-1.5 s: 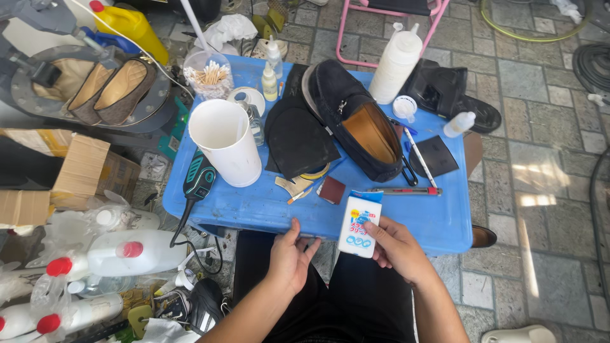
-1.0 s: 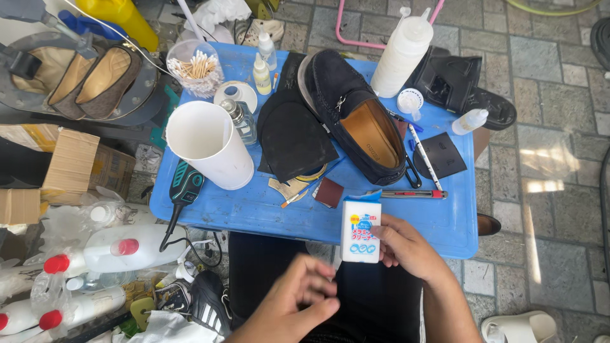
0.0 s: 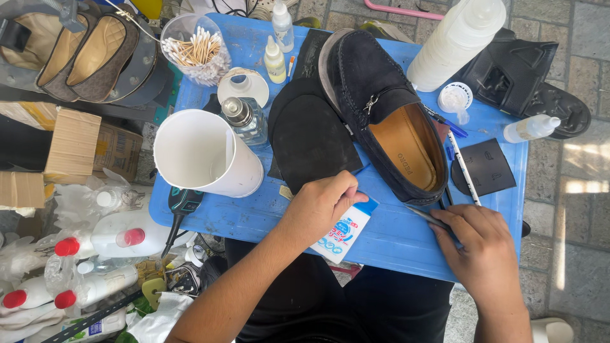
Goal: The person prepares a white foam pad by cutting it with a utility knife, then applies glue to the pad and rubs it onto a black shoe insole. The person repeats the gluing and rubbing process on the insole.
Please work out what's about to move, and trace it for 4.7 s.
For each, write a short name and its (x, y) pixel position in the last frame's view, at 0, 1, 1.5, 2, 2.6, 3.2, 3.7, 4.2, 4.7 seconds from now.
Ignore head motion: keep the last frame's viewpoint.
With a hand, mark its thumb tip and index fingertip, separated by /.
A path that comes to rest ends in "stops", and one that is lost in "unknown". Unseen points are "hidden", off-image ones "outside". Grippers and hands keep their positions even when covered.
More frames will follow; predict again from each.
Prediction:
white foam pad: (341, 235) (340, 252) (341, 236) (331, 232) (316, 236) (334, 250) (344, 251) (344, 253) (358, 232)
printed plastic wrapper: (342, 233) (341, 251) (342, 233) (331, 231) (318, 234) (335, 248) (345, 250) (344, 251) (358, 230)
utility knife with red end: (429, 218) (404, 231) (412, 239) (426, 251) stops
black thread snips: (446, 195) (446, 195) (446, 195) (457, 206) (394, 231) (380, 224) (385, 230) (383, 231) hidden
left hand: (365, 198)/(347, 192) (376, 242)/(354, 217) (366, 201)/(364, 188) (358, 191)/(354, 186) (354, 213)/(353, 205) (372, 221)/(368, 213) (384, 227)/(369, 216) (383, 225)/(368, 213) (387, 250)/(350, 213)
right hand: (432, 225)/(436, 213) (383, 234)/(382, 232) (417, 229)/(430, 221) (448, 210)/(454, 204) (397, 244)/(402, 227) (390, 228)/(373, 223) (390, 233)/(377, 231) (391, 232)/(377, 231) (396, 226)/(383, 222)

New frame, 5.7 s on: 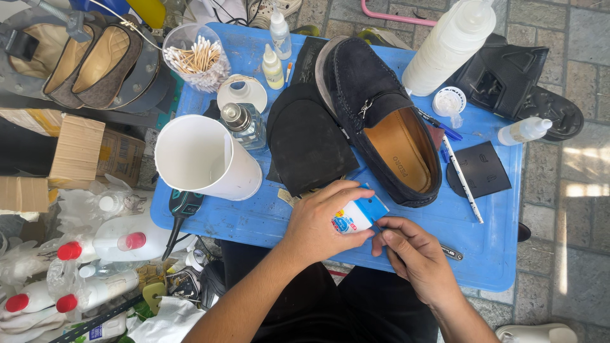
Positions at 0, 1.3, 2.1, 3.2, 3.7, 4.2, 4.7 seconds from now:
white foam pad: (349, 219) (353, 221) (354, 222) (362, 233) (365, 237) stops
printed plastic wrapper: (350, 218) (355, 220) (356, 221) (365, 232) (366, 237) stops
left hand: (370, 236)/(370, 194) (372, 236)/(375, 195) (372, 239)/(376, 195) (385, 257)/(389, 206) (385, 268)/(392, 209) (381, 275)/(395, 212) (379, 276)/(395, 209)
right hand: (390, 232)/(375, 225) (389, 230)/(377, 225) (393, 230)/(384, 227) (387, 227)/(381, 223) (387, 226)/(380, 217) (391, 230)/(385, 217) (392, 232)/(385, 219)

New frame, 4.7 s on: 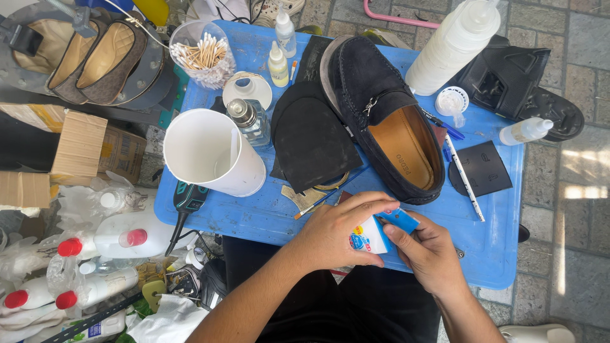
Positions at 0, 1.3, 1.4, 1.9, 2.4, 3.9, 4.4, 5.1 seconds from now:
white foam pad: (366, 237) (345, 227) (347, 226) (372, 229) (376, 228) (368, 223) (337, 220) hidden
printed plastic wrapper: (367, 237) (344, 227) (346, 225) (371, 228) (375, 227) (370, 223) (468, 248) (240, 266)
blue wrapper tab: (399, 220) (221, 276) (151, 277) hidden hidden hidden hidden hidden
left hand: (380, 273)/(396, 206) (231, 256)/(222, 255) (165, 268)/(149, 267) (355, 225)/(348, 208) (351, 217)/(349, 209) (335, 220)/(315, 204) (316, 206)/(315, 188) (225, 284)/(223, 275)
right hand: (393, 229)/(385, 217) (361, 225)/(354, 204) (363, 222)/(357, 203) (355, 249)/(381, 206) (359, 245)/(383, 204) (403, 229)/(397, 228) (508, 244)/(499, 249) (280, 254)/(279, 243)

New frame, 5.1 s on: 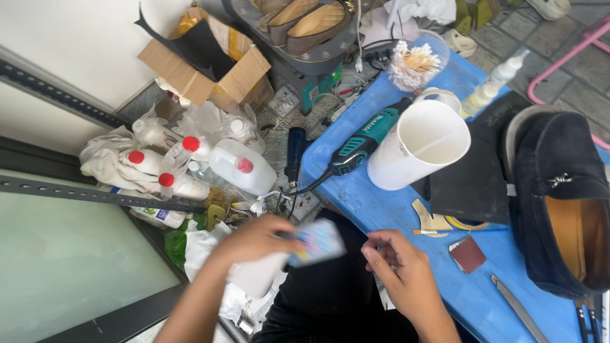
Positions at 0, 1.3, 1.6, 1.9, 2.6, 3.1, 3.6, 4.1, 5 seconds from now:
white foam pad: hidden (488, 280) (495, 284) (482, 280) (473, 275) (472, 275) (474, 275) (473, 275) (477, 272)
utility knife with red end: (519, 311) outside (559, 333) (534, 313) (527, 299) (522, 297) (523, 298) (520, 302) outside
left hand: (298, 250)/(295, 241) (474, 299)/(475, 250) (475, 299)/(503, 268) (469, 303)/(482, 263) (465, 299)/(474, 259) (464, 301)/(472, 260) (466, 301)/(472, 260) (467, 299)/(470, 259) (469, 293)/(476, 255)
right hand: (368, 253)/(370, 243) outside outside/(524, 333) (510, 335)/(513, 339) (492, 309)/(503, 332) (488, 308)/(500, 331) (488, 308)/(500, 327) (484, 310)/(498, 331) outside

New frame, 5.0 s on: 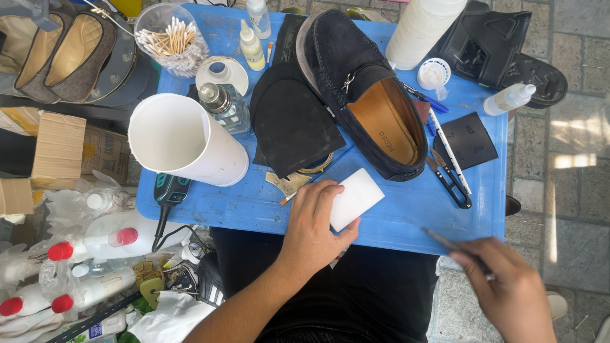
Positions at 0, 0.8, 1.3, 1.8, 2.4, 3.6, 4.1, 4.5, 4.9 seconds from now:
white foam pad: (353, 200) (244, 249) hidden hidden hidden hidden hidden hidden hidden
small white foam piece: hidden (329, 198) (355, 182) (440, 219) (421, 188) (447, 155) (436, 149) (442, 155) (462, 226)
utility knife with red end: (456, 250) (413, 216) (413, 216) (413, 216) (413, 216) (413, 216) (413, 216) (413, 216) (434, 214)
navy suede loafer: (364, 94) (364, 94) (364, 94) (364, 94) (368, 95) (377, 85) (372, 82) (362, 79) (362, 79)
black rubber half sole: (296, 126) (296, 126) (296, 126) (296, 126) (296, 126) (297, 122) (300, 125) (320, 145) (357, 209)
left hand: (358, 221)/(342, 188) (265, 270)/(234, 218) outside outside outside/(462, 337) (333, 158)/(302, 88) (341, 172)/(300, 90) (321, 142)/(287, 82) (333, 172)/(334, 147)
right hand: (447, 260)/(456, 249) (338, 200)/(318, 197) (360, 191)/(371, 172) (450, 220)/(440, 210) (392, 180)/(417, 154) (419, 148)/(445, 119) (418, 131)/(440, 123) (423, 144)/(468, 104) (433, 223)/(448, 217)

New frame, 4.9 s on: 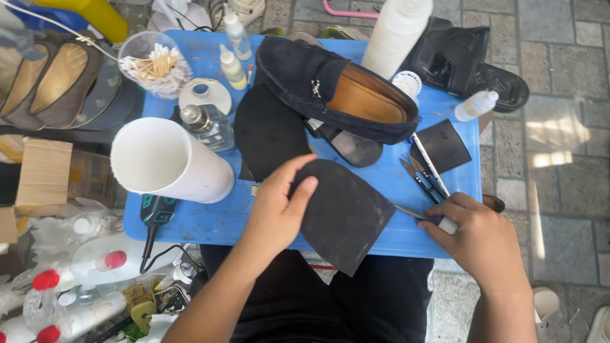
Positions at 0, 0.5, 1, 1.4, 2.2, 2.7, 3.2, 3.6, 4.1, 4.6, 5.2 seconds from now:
small white foam piece: (448, 225) (490, 178) (421, 198) (425, 192) (393, 228) (386, 205) (388, 192) (396, 190) (357, 209) (381, 203) (380, 200)
utility knife with red end: (419, 215) (466, 161) (448, 162) stops
black rubber half sole: (343, 214) (369, 210) (370, 209) (377, 208) (371, 214) (370, 213) stops
dark red sandpaper square: (321, 213) (321, 213) (321, 213) (321, 213) (330, 223) (335, 229) (341, 235) (330, 227) (297, 207) stops
left hand: (317, 180)/(317, 157) (408, 260)/(380, 197) (399, 286)/(407, 286) (407, 260)/(398, 207) (354, 239)/(344, 216) (340, 243)/(327, 219) (353, 250)/(334, 217) (328, 242)/(326, 218) (308, 227)/(293, 201) (239, 58)/(219, 28) (238, 70)/(231, 46)
right hand: (420, 224)/(434, 217) (464, 175)/(480, 169) (439, 190)/(420, 181) (425, 205)/(430, 180) (394, 248)/(399, 216) (386, 217)/(391, 190) (392, 203)/(392, 177) (398, 204)/(400, 177) (356, 223)/(356, 198) (379, 220)/(387, 195) (383, 214)/(405, 190)

